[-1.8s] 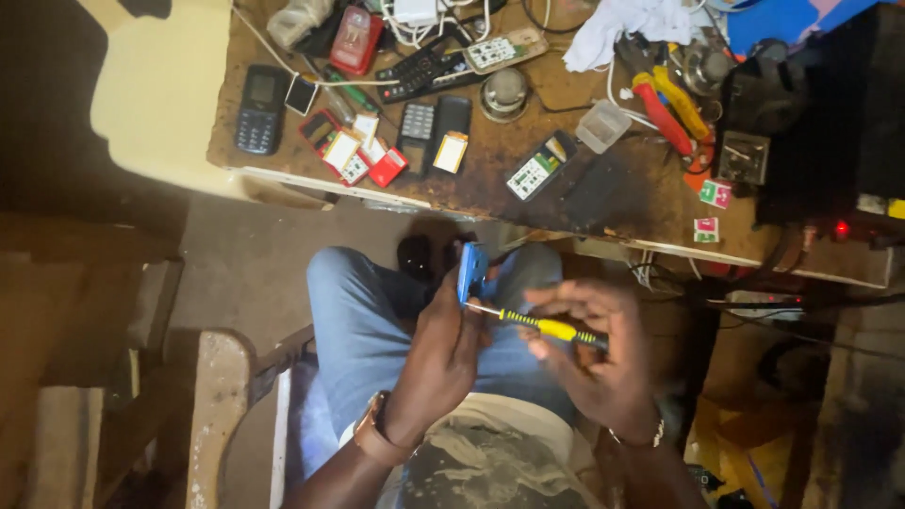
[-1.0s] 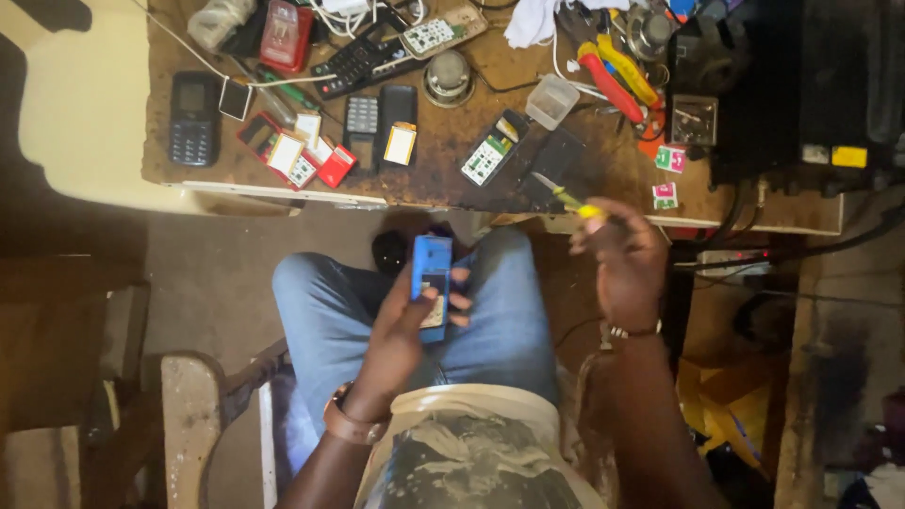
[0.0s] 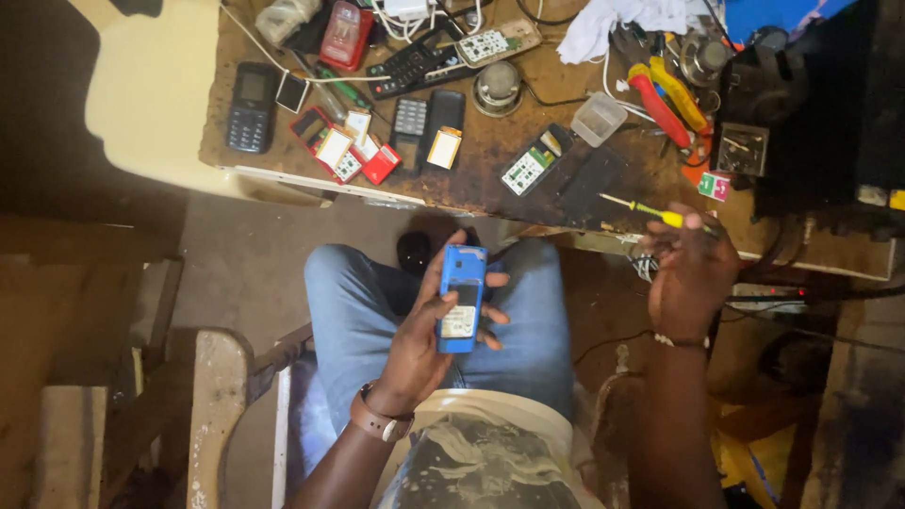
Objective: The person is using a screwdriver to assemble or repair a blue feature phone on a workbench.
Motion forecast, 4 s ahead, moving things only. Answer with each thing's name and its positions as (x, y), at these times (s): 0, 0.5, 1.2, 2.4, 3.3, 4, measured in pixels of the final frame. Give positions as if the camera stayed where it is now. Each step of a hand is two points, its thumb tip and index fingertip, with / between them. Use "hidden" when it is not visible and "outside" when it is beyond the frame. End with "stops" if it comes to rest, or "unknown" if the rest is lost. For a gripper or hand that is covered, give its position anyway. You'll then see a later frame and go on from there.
blue feature phone: (461, 298) (477, 336) (474, 339) (473, 343) (472, 347) (465, 336)
yellow and black screwdriver: (662, 215) (566, 296) (555, 294) (551, 301) (551, 318) (549, 332)
left hand: (452, 294)/(462, 239) (465, 304)/(495, 268) (464, 307)/(498, 273) (458, 299)/(497, 286) (454, 307)/(497, 293) (458, 311)/(496, 271)
right hand: (691, 216)/(687, 213) (576, 305)/(568, 280) (564, 297)/(555, 279) (558, 306)/(555, 292) (555, 321)/(548, 310) (546, 341)/(552, 322)

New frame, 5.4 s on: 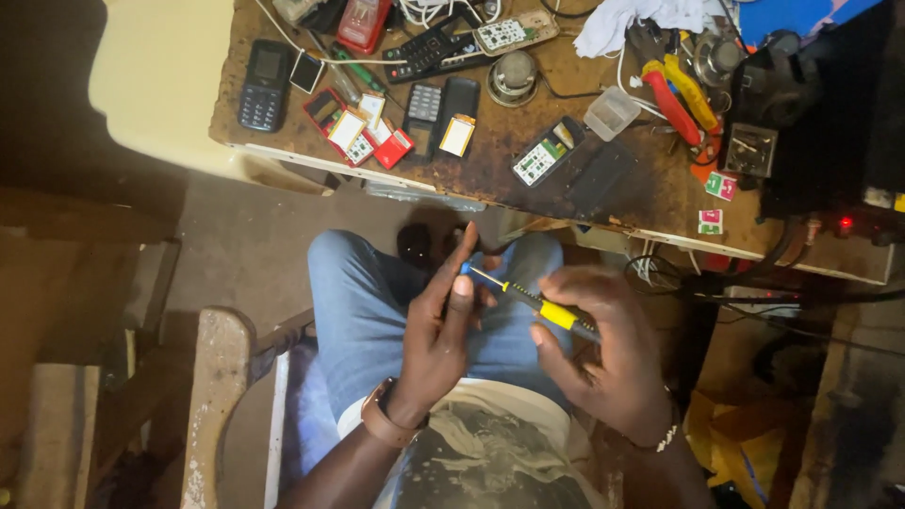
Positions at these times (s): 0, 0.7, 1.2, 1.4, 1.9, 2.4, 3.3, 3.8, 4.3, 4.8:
blue feature phone: (474, 279) (481, 281) (481, 277) (479, 278) (474, 281) (443, 278) (454, 295) (457, 297) (468, 325) (465, 336)
yellow and black screwdriver: (543, 307) (553, 297) (556, 288) (555, 291) (544, 452) (611, 296) (655, 193) (655, 196) (604, 261) (576, 274)
left hand: (465, 281)/(470, 228) (479, 284)/(483, 234) (481, 280)/(486, 232) (477, 279)/(483, 232) (471, 272)/(482, 231) (426, 261)/(438, 222) (435, 260)/(441, 213) (440, 259)/(449, 215) (478, 286)/(477, 262) (478, 297)/(497, 265)
right hand: (537, 328)/(550, 295) (540, 299)/(569, 282) (546, 294)/(567, 275) (536, 300)/(562, 246) (559, 468)/(506, 462) outside (680, 193)/(664, 189) (682, 195)/(664, 190) (637, 266)/(636, 257) (604, 279)/(595, 261)

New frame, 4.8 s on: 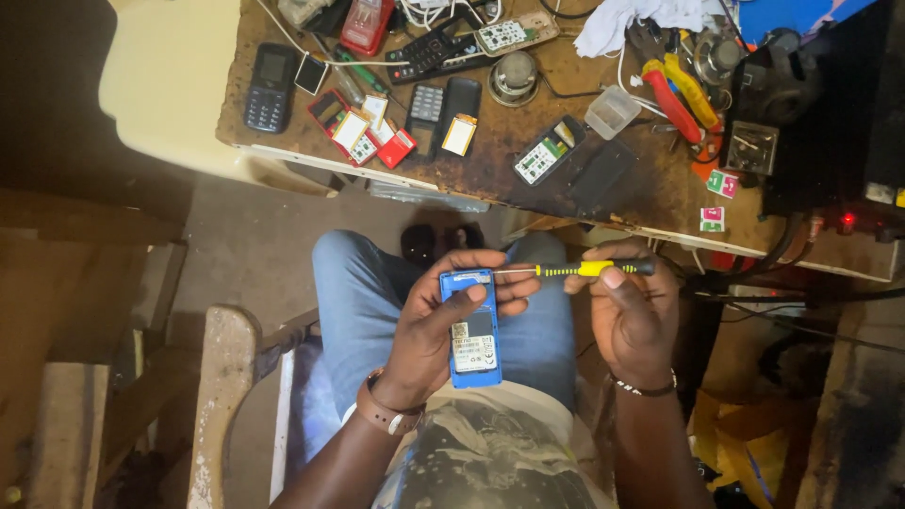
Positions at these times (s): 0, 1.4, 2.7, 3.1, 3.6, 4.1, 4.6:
blue feature phone: (471, 328) (465, 302) (461, 293) (463, 295) (460, 299) (454, 304) (435, 302)
yellow and black screwdriver: (580, 269) (545, 320) (536, 283) (540, 283) (542, 285) (543, 284) (655, 181)
left hand: (483, 289)/(501, 259) (488, 279)/(504, 262) (476, 267)/(489, 253) (471, 267)/(492, 255) (472, 267)/(491, 253) (470, 273)/(490, 264) (412, 258)/(445, 235)
right hand: (608, 273)/(599, 256) (551, 328)/(541, 314) (536, 291)/(546, 266) (522, 287)/(543, 250) (527, 290)/(540, 251) (533, 292)/(536, 281) (678, 177)/(663, 177)

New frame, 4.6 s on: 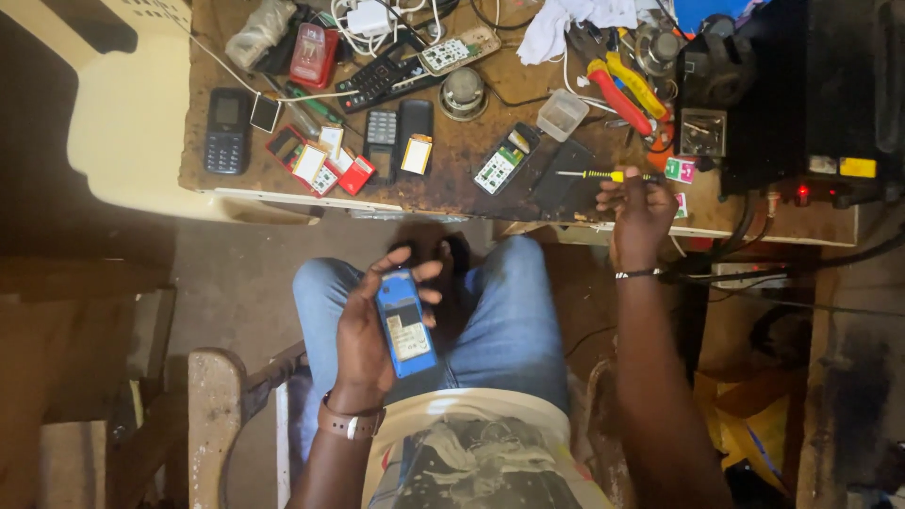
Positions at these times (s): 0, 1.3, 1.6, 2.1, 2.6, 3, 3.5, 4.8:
blue feature phone: (404, 321) (426, 276) (423, 279) (424, 280) (423, 277) (417, 293) stops
yellow and black screwdriver: (611, 175) (501, 299) (479, 299) (479, 301) (482, 299) (525, 273) (528, 279) (527, 289)
left hand: (375, 281)/(408, 254) (381, 250)/(431, 207) (377, 252)/(430, 209) (376, 254)/(430, 209) (380, 249)/(434, 211) (432, 286)/(422, 222) (442, 289)/(419, 224) (450, 295)/(409, 220)
right hand: (632, 169)/(618, 170) (522, 281)/(509, 283) (499, 281)/(483, 281) (495, 284)/(482, 284) (502, 282)/(489, 284) (550, 261)/(539, 259) (553, 271)/(542, 263) (548, 283)/(542, 278)

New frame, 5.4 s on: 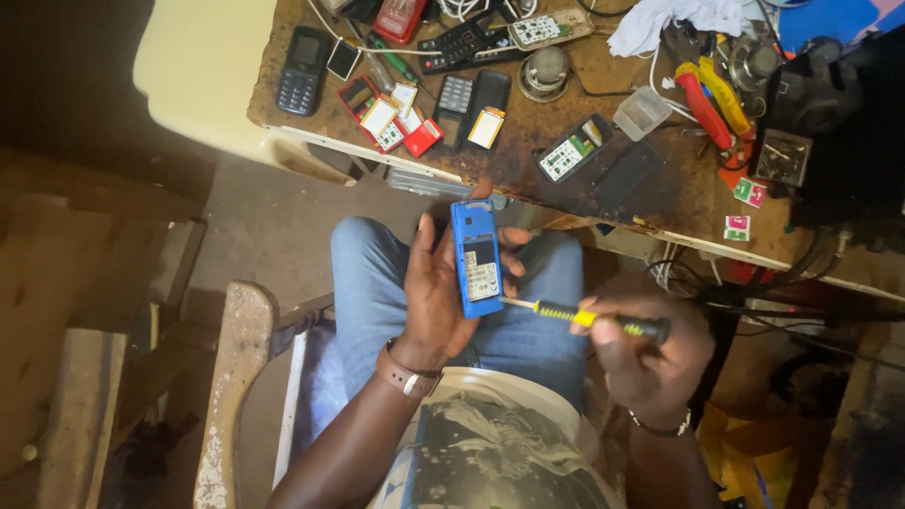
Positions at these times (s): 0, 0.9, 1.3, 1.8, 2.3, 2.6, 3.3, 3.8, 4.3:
yellow and black screwdriver: (580, 317) (534, 335) (535, 330) (523, 341) (524, 327) (526, 327) (527, 326) (528, 325) (538, 312)
left hand: (425, 221)/(487, 185) (421, 220)/(489, 188) (416, 223)/(485, 190) (415, 228)/(476, 199) (413, 227)/(474, 201) (418, 226)/(474, 205) (423, 229)/(478, 209) (425, 230)/(479, 211) (429, 229)/(484, 214)
right hand: (601, 321)/(590, 312) (533, 346)/(544, 332) (528, 343)/(525, 308) (516, 358)/(510, 329) (520, 337)/(514, 310) (515, 337)/(519, 314) (512, 343)/(514, 307) (520, 335)/(518, 312) (525, 326)/(535, 304)

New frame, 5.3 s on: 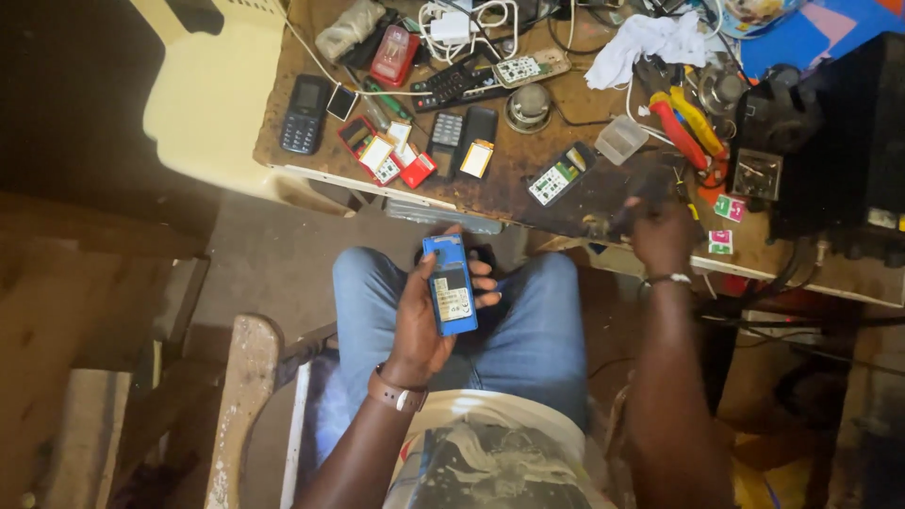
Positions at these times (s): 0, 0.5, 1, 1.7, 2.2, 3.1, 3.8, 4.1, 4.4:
blue feature phone: (450, 284) (460, 262) (448, 279) (431, 310) (419, 296) hidden (352, 56) stops
black phone back cover: (643, 198) (468, 261) (448, 281) (430, 314) (418, 299) hidden hidden hidden hidden
left hand: (429, 255)/(468, 247) (463, 254)/(467, 220) (438, 266)/(450, 224) (423, 288)/(430, 262) (402, 251)/(438, 248) outside outside outside outside
right hand: (634, 197)/(635, 217) (457, 302)/(481, 238) (475, 313)/(477, 276) (463, 324)/(461, 332) (442, 333)/(444, 355) (507, 295)/(499, 291) outside outside outside

